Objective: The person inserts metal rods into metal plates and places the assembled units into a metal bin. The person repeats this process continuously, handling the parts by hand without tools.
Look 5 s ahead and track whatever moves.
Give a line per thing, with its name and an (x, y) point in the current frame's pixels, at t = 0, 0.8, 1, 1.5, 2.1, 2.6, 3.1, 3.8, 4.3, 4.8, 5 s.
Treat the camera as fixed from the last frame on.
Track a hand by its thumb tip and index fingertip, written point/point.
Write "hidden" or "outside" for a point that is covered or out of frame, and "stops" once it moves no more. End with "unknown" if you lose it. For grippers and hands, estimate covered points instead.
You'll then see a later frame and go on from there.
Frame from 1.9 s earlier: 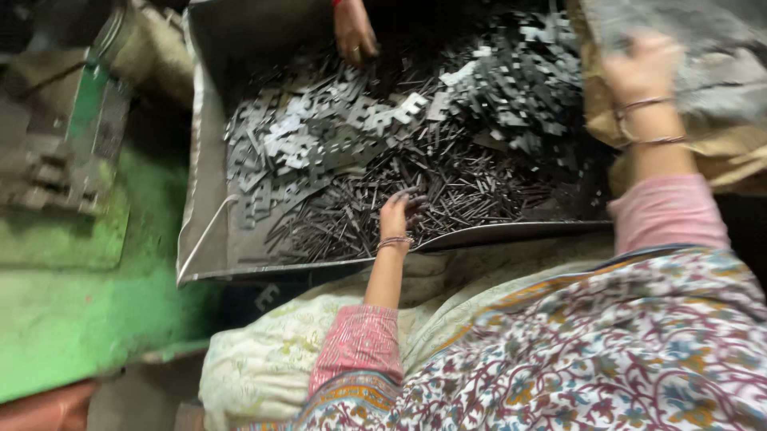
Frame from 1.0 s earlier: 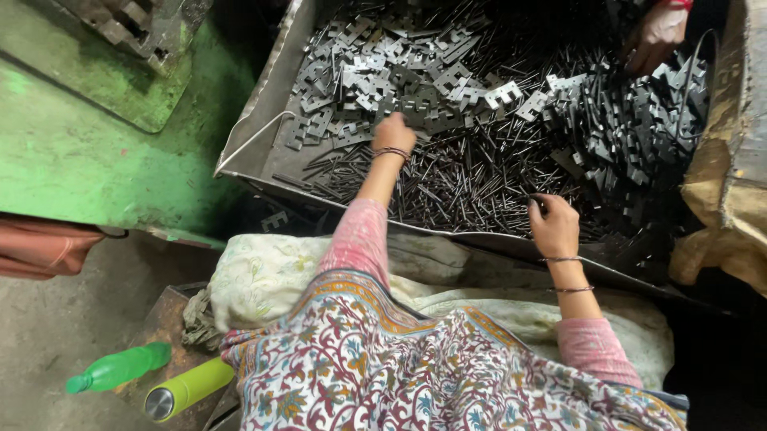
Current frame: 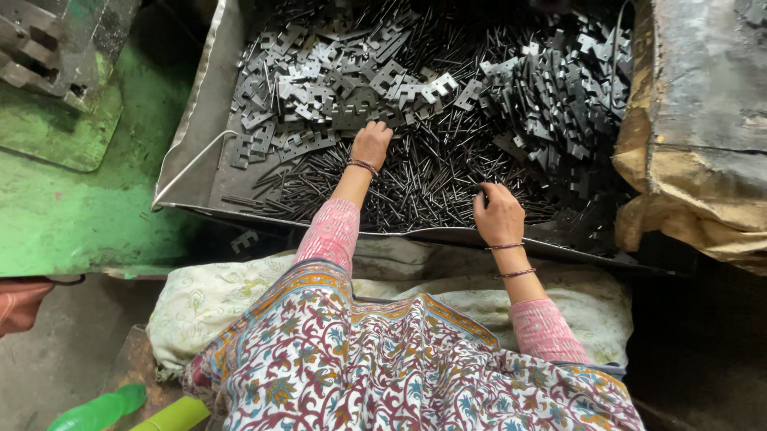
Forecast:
notched metal hinge plate: (373, 119) (442, 177) (446, 178) (442, 176) (440, 181) (440, 180) (439, 173) (445, 171) (752, 48) hidden hidden
notched metal hinge plate: hidden hidden hidden (521, 134) (516, 137) (516, 155) (450, 172) (450, 175) (754, 56) hidden hidden
left hand: (387, 137)/(390, 134) (440, 176)/(442, 170) (440, 179)/(442, 172) (438, 177)/(439, 168) (437, 181)/(440, 171) (437, 181)/(439, 173) (430, 172)/(436, 172) (435, 172)/(441, 170) (439, 168)/(450, 162) (440, 168)/(448, 160) (419, 148)/(422, 141)
right hand: (480, 192)/(481, 186) (462, 191)/(472, 195) (460, 185)/(471, 189) (531, 155)/(533, 150) (522, 160)/(524, 141) (521, 166)/(526, 159) (448, 184)/(462, 181) (450, 189)/(456, 166) (749, 78)/(763, 50) (649, 103)/(645, 90) (495, 187)/(493, 172)

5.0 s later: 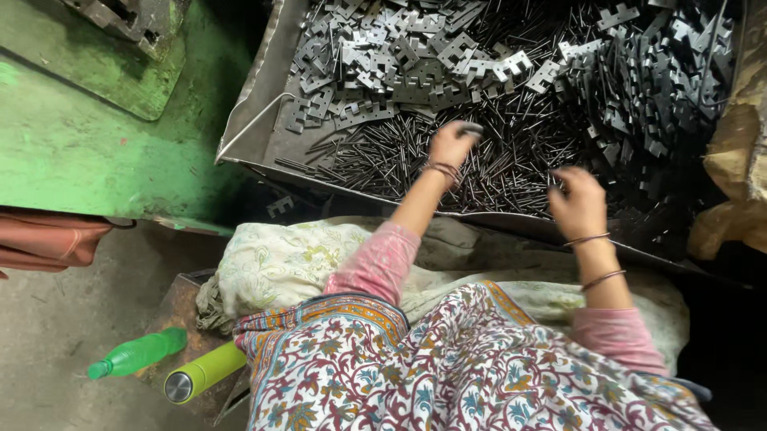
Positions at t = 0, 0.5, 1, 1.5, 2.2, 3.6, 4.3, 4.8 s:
notched metal hinge plate: hidden hidden (420, 104) (496, 160) (480, 164) (486, 172) (489, 170) (483, 166)
notched metal hinge plate: hidden hidden hidden hidden hidden (555, 167) (550, 157) (496, 163)
left hand: (475, 136)/(478, 129) (377, 111)/(377, 110) (417, 110)/(415, 107) (489, 159)/(491, 153) (486, 173)/(488, 159) (484, 171)/(487, 160) (482, 162)/(488, 157) (477, 159)/(484, 158)
right hand: (553, 187)/(553, 171) (540, 186)/(541, 182) (532, 191)/(534, 184) (526, 173)/(523, 167) (499, 163)/(503, 155) (568, 173)/(566, 167) (544, 169)/(553, 154) (496, 167)/(505, 153)

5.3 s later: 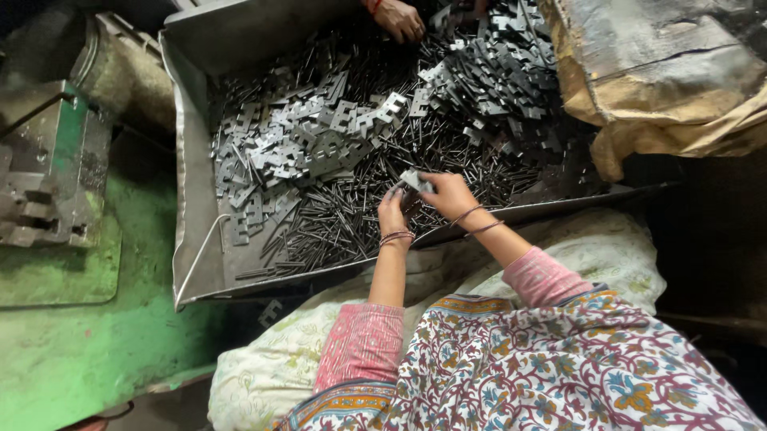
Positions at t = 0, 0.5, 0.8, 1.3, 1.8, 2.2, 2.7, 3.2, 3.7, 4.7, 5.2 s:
notched metal hinge plate: hidden hidden hidden hidden hidden (358, 178) (404, 191) (410, 176) (413, 182) (414, 191) (412, 190)
thin metal rod: hidden hidden hidden hidden hidden hidden hidden (435, 157) (422, 165) hidden hidden
left hand: (397, 192)/(403, 184) (401, 187)/(409, 180) (398, 190)/(404, 181) (313, 187)/(311, 184) (279, 197)/(281, 199) (353, 177)/(352, 176) (407, 196)/(403, 186) (407, 186)/(408, 174) (415, 191)/(406, 178) stops

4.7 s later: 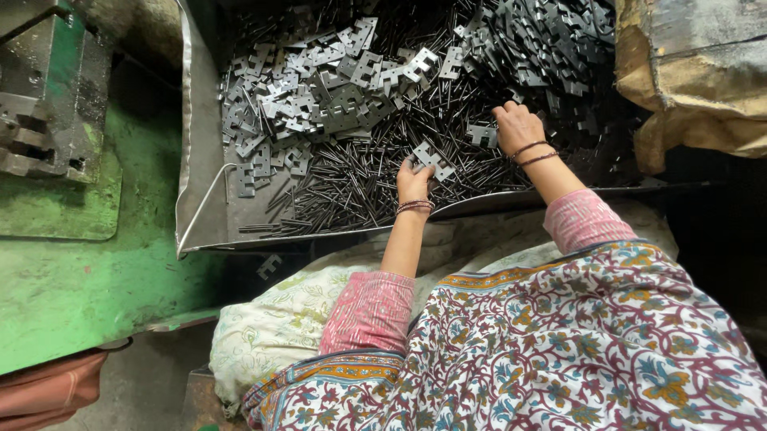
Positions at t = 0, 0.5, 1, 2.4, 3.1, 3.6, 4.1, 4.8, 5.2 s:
notched metal hinge plate: (482, 134) (473, 130) (476, 142) (436, 153) (447, 155) hidden hidden hidden hidden
notched metal hinge plate: hidden hidden hidden hidden hidden hidden hidden (336, 96) (360, 112)
left hand: (433, 167)/(424, 151) (431, 165)/(423, 149) (431, 164)/(423, 148) (434, 167)/(431, 148) (436, 166)/(439, 146) (433, 166)/(438, 148) (430, 160)/(435, 145) (329, 124)/(330, 114) (357, 126)/(353, 117)
right hand: (499, 130)/(497, 119) (482, 138)/(488, 127) (492, 136)/(491, 132) (443, 148)/(437, 136) (451, 164)/(446, 140) outside (553, 85)/(548, 78) (475, 152)/(476, 147) (476, 153)/(476, 148)

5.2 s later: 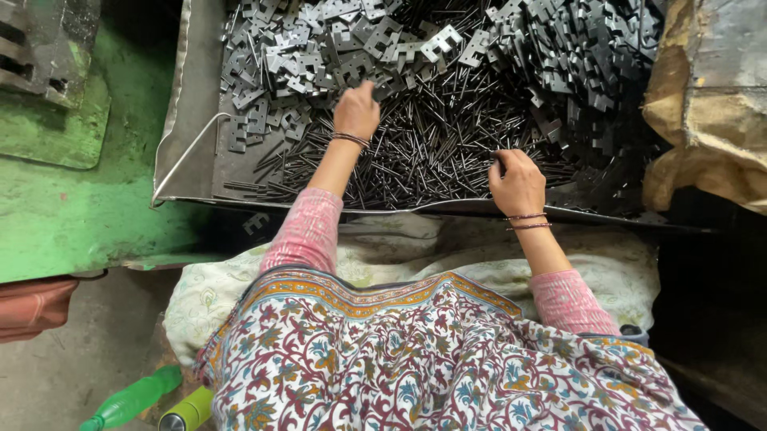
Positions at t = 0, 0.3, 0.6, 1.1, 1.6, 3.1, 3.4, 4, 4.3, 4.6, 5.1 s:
notched metal hinge plate: (378, 86) (391, 94) (402, 111) (425, 147) (424, 148) (435, 162) (426, 147) hidden hidden hidden hidden
notched metal hinge plate: hidden hidden hidden hidden hidden (445, 136) (432, 154) hidden hidden hidden hidden
left hand: (371, 101)/(369, 90) (404, 109)/(405, 101) (413, 107)/(407, 99) (444, 160)/(440, 144) (436, 160)/(431, 143) (419, 141)/(435, 144) (427, 149)/(434, 142) (441, 146)/(447, 140) (440, 150)/(447, 144) (428, 139)/(428, 131) (364, 104)/(344, 95)
right hand: (496, 162)/(496, 155) (501, 164)/(501, 157) (498, 164)/(500, 157) (495, 161)/(500, 152) (554, 131)/(558, 126) (446, 151)/(436, 138) (432, 178)/(437, 152) outside (709, 26)/(719, 7) (580, 123)/(579, 115) (520, 157)/(523, 153)

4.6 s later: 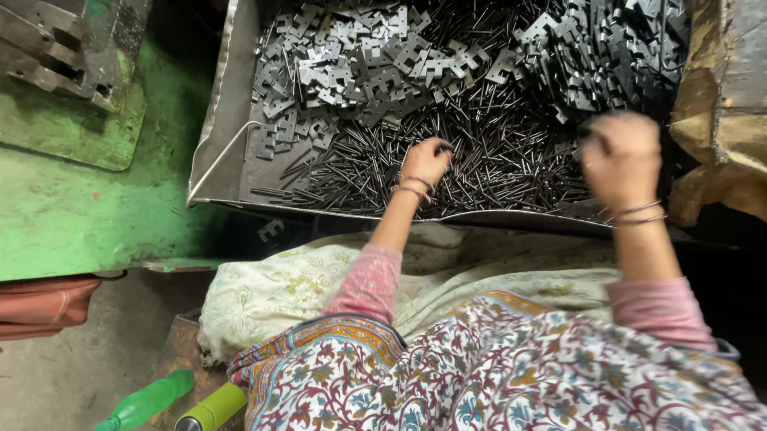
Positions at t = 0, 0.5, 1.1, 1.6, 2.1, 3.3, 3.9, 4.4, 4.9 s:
notched metal hinge plate: hidden (362, 105) (446, 142) (462, 170) (465, 170) (468, 175) (465, 166) (466, 166) (630, 102)
thin metal rod: hidden hidden hidden (502, 143) (545, 143) hidden hidden hidden hidden
notched metal hinge plate: hidden hidden hidden hidden hidden (478, 168) (473, 176) (473, 174) (632, 110)
left hand: (448, 152)/(448, 145) (386, 118)/(368, 109) (449, 151)/(447, 142) (454, 168)/(453, 155) (459, 168)/(460, 153) (459, 162)/(462, 161) (463, 170)/(464, 158) (466, 172)/(467, 156) (467, 167)/(471, 155)
right hand: (598, 139)/(597, 132) (538, 172)/(541, 168) (521, 161)/(527, 156) (502, 152)/(509, 148) (545, 151)/(551, 143) (484, 165)/(485, 156) (473, 193)/(488, 161) (474, 189)/(485, 160) (628, 120)/(627, 99)

